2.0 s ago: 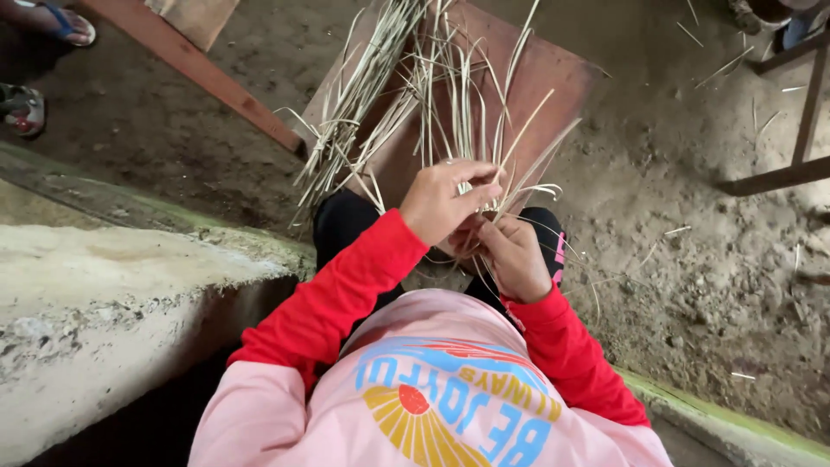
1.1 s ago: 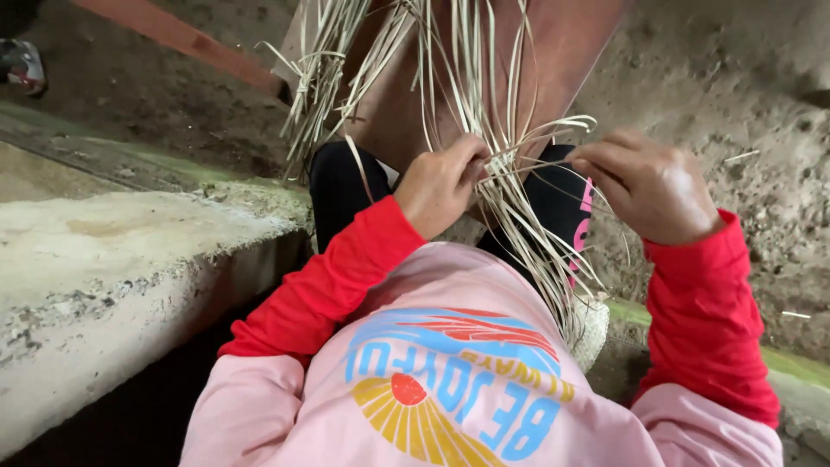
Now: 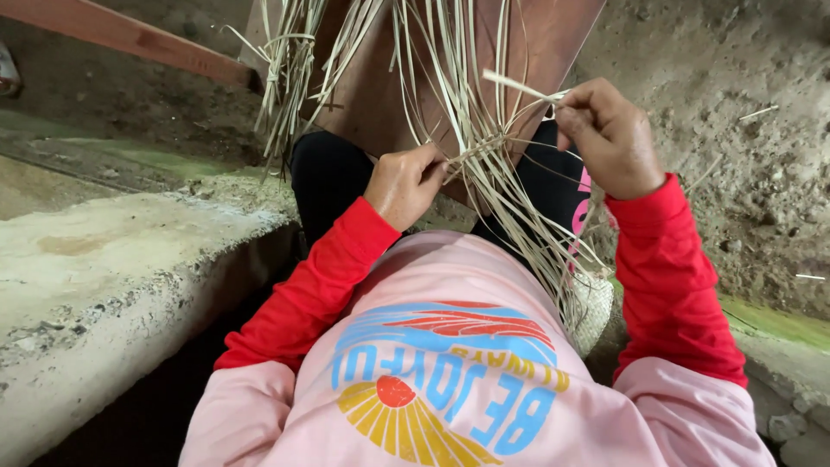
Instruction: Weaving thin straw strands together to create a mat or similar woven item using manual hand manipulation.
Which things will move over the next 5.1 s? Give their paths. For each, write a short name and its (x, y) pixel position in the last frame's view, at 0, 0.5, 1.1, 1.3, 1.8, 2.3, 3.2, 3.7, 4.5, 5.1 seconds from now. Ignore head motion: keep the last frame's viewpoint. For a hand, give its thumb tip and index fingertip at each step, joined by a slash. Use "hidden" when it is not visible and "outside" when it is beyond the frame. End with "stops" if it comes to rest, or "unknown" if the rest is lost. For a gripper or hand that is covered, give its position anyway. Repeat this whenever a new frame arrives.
left hand: (442, 166)/(439, 171) (438, 154)/(447, 152) (445, 156)/(441, 163) (442, 158)/(437, 165) (450, 152)/(452, 151) (451, 156)/(458, 147) (447, 156)/(453, 155) (451, 156)/(455, 153) (458, 155)/(459, 152) (459, 157)/(460, 149)
right hand: (562, 116)/(560, 115) (527, 124)/(519, 117) (536, 115)/(542, 104) (516, 120)/(515, 113) (510, 123)/(501, 122) (504, 125)/(497, 124) (525, 109)/(511, 95) (517, 120)/(508, 115) (499, 127)/(494, 126) (490, 142)/(484, 134)

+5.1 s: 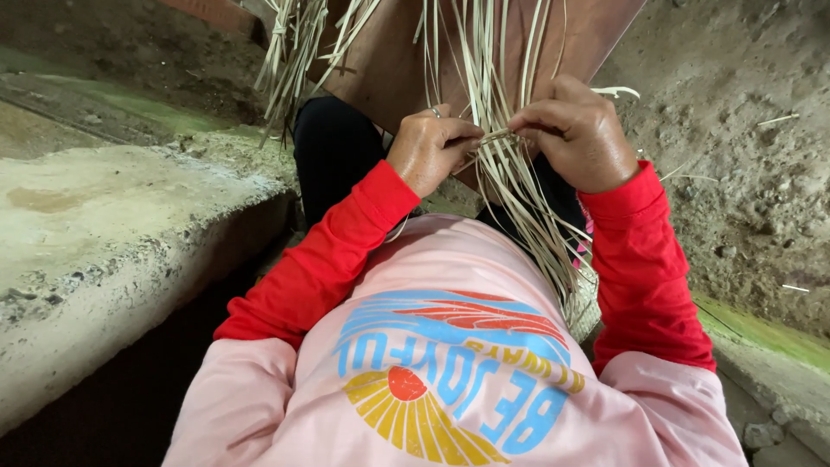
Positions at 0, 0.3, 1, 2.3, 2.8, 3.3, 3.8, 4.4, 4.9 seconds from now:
left hand: (480, 141)/(482, 133) (477, 144)/(486, 138) (476, 144)/(469, 145) (486, 144)/(481, 144) (483, 141)/(480, 146) (478, 143)/(482, 136) (487, 143)/(480, 135) (484, 142)/(475, 145) (486, 144)/(476, 146)
right hand: (517, 129)/(513, 120) (512, 133)/(510, 123) (511, 126)/(511, 120) (510, 122)/(507, 120) (483, 134)/(493, 124) (486, 129)/(491, 127) (489, 128)/(493, 127) (536, 112)/(541, 102) (536, 114)/(541, 115)

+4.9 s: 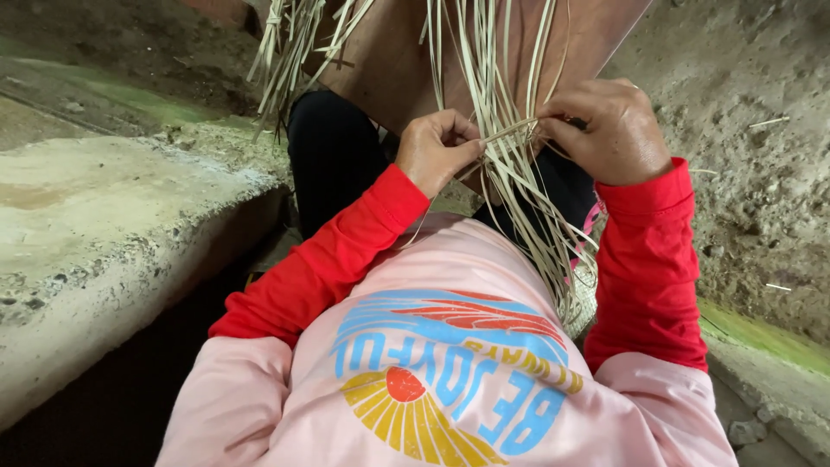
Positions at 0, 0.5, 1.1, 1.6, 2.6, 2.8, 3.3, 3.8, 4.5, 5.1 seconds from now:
left hand: (485, 144)/(475, 146) (484, 144)/(474, 147) (485, 142)/(479, 143) (482, 141)/(485, 141) (488, 141)/(490, 136) (487, 147)/(490, 143) (489, 148)/(490, 145) (482, 140)/(478, 151) (490, 145)/(485, 139) (493, 147)/(493, 138)
right hand: (537, 116)/(542, 117) (531, 123)/(521, 115) (537, 120)/(530, 121) (489, 135)/(500, 122) (492, 168)/(486, 166) (494, 165)/(491, 163) (503, 161)/(502, 163) (511, 162)/(523, 148) (506, 128)/(516, 128) (500, 141)/(503, 137)

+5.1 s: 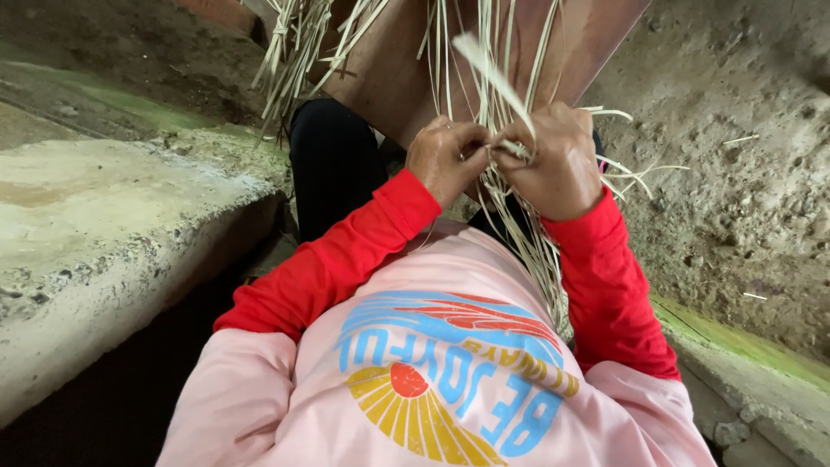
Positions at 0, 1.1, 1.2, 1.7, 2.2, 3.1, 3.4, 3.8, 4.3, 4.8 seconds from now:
right hand: (496, 148)/(500, 143) (514, 151)/(521, 146) (508, 155)/(517, 149) (493, 155)/(495, 149) (513, 146)/(521, 137) (495, 150)/(502, 140) (499, 152)/(503, 149) (510, 174)/(508, 167) (510, 167)/(530, 169) (499, 165)/(505, 159)

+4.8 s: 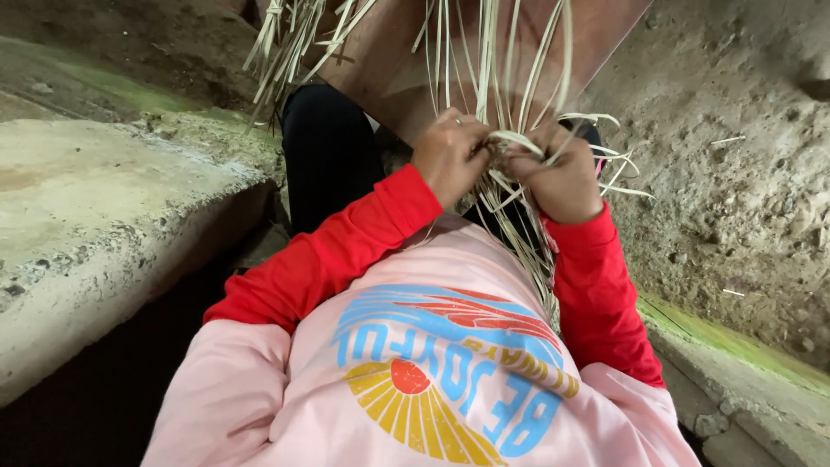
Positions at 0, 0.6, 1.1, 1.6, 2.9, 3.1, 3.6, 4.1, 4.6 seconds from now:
left hand: (493, 150)/(492, 147) (498, 150)/(490, 148) (494, 151)/(495, 145) (499, 148)/(501, 141) (505, 154)/(500, 152) (502, 155)/(501, 154) (501, 158)/(506, 152) (505, 156)/(509, 146) (503, 159)/(503, 143)
right hand: (498, 159)/(504, 153) (520, 140)/(530, 132) (508, 146)/(517, 143) (501, 153)/(514, 145) (519, 145)/(519, 145) (525, 155)/(524, 154) (527, 153)/(537, 152) (521, 144)/(536, 158) (527, 151)/(533, 170)

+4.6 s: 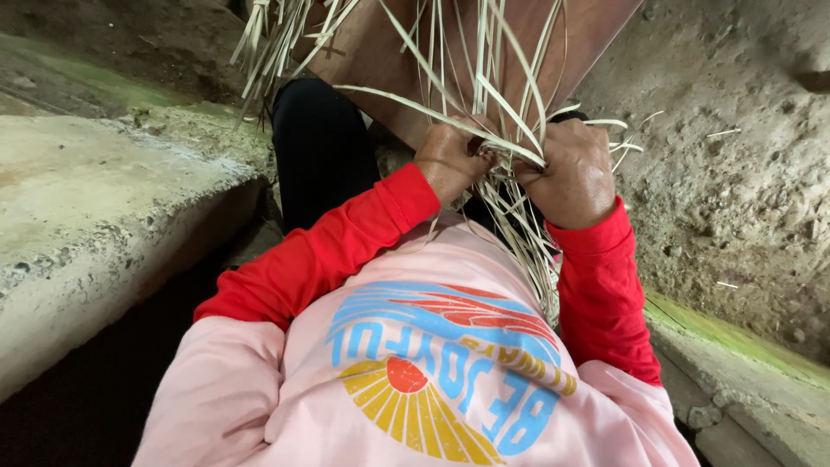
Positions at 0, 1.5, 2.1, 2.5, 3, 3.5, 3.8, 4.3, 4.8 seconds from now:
right hand: (523, 146)/(528, 165) (516, 144)/(515, 146) (508, 145)/(504, 153) (521, 154)/(525, 150) (506, 161)/(524, 164) (513, 160)/(518, 152) (513, 173)/(521, 161) (500, 168)/(514, 165) (512, 173)/(525, 177)

